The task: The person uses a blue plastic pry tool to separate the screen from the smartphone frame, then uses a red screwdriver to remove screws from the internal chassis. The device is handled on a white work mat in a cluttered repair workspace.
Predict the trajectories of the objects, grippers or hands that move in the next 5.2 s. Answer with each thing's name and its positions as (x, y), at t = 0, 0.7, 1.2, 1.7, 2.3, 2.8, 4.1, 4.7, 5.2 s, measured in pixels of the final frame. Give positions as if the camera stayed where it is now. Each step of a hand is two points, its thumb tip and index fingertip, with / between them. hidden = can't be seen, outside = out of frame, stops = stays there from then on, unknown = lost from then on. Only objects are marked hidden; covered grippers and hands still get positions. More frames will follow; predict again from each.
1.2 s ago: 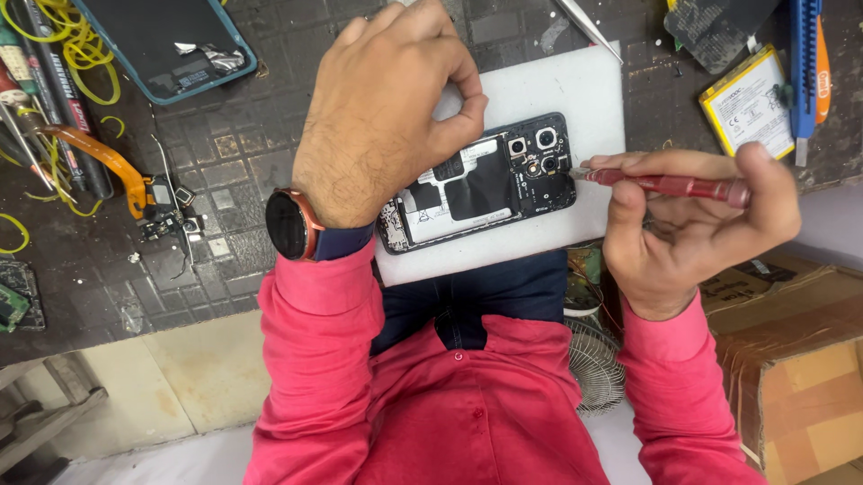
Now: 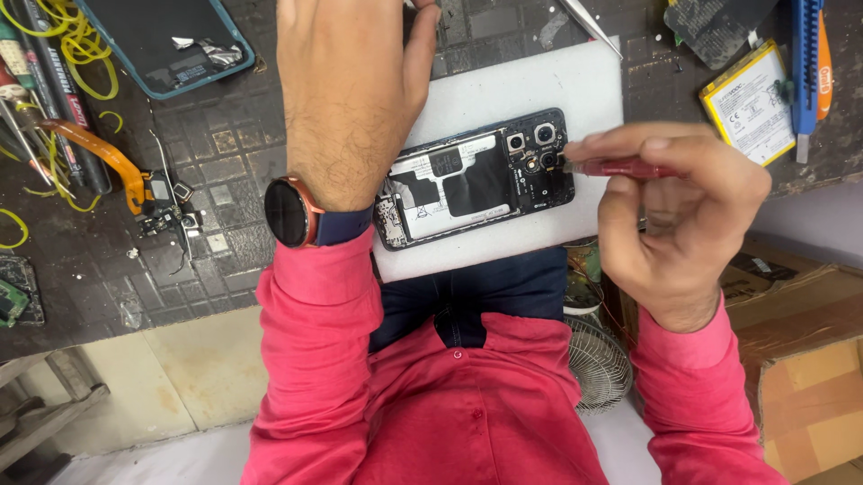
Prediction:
red precision screwdriver: (628, 167) (633, 165) (633, 160) (641, 171) (637, 176) (641, 174) (637, 167) (715, 126) (667, 97)
left hand: (425, 15)/outside (472, 49)/(463, 38) (472, 57)/(466, 41) (476, 59)/(471, 44) (482, 65)/(477, 46) (482, 67)/(481, 47) (484, 69)/(483, 49) (514, 135)/(511, 91) (505, 119)/(495, 109)
right hand: (606, 166)/(657, 148) (615, 154)/(662, 125) (643, 156)/(663, 140) (630, 164)/(650, 142) (635, 170)/(630, 129) (636, 177)/(641, 132) (642, 182)/(654, 147) (753, 134)/(763, 120) (704, 99)/(724, 79)

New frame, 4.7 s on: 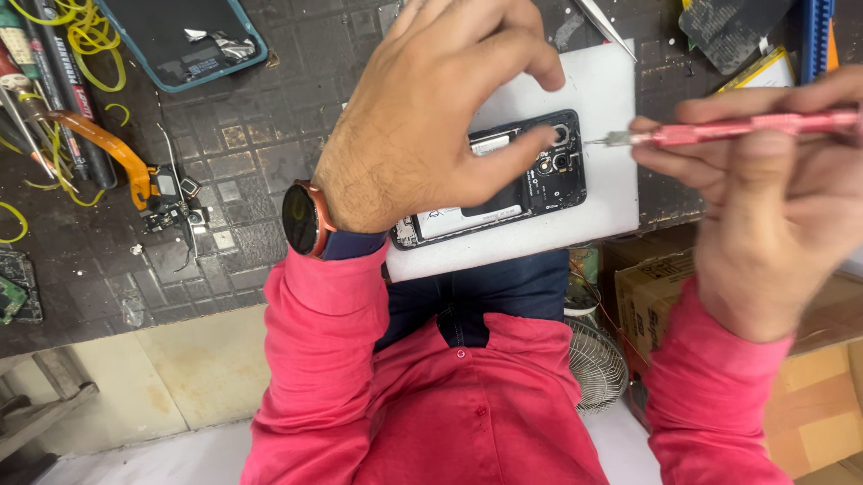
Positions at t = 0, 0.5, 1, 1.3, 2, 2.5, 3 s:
red precision screwdriver: (728, 129) (681, 99) (675, 157) (651, 173) (623, 169) (598, 174) (558, 178)
left hand: (532, 134)/(532, 89) (523, 118)/(514, 107) (425, 20)/(418, 7) (431, 27)/(417, 14) (520, 125)/(506, 85) (498, 171)/(510, 114) (497, 176)/(511, 116)
right hand: (767, 137)/(776, 124) (718, 102)/(737, 83) (646, 154)/(743, 136) (619, 161)/(712, 150) (593, 159)/(674, 146) (559, 166)/(632, 134) (548, 173)/(563, 141)

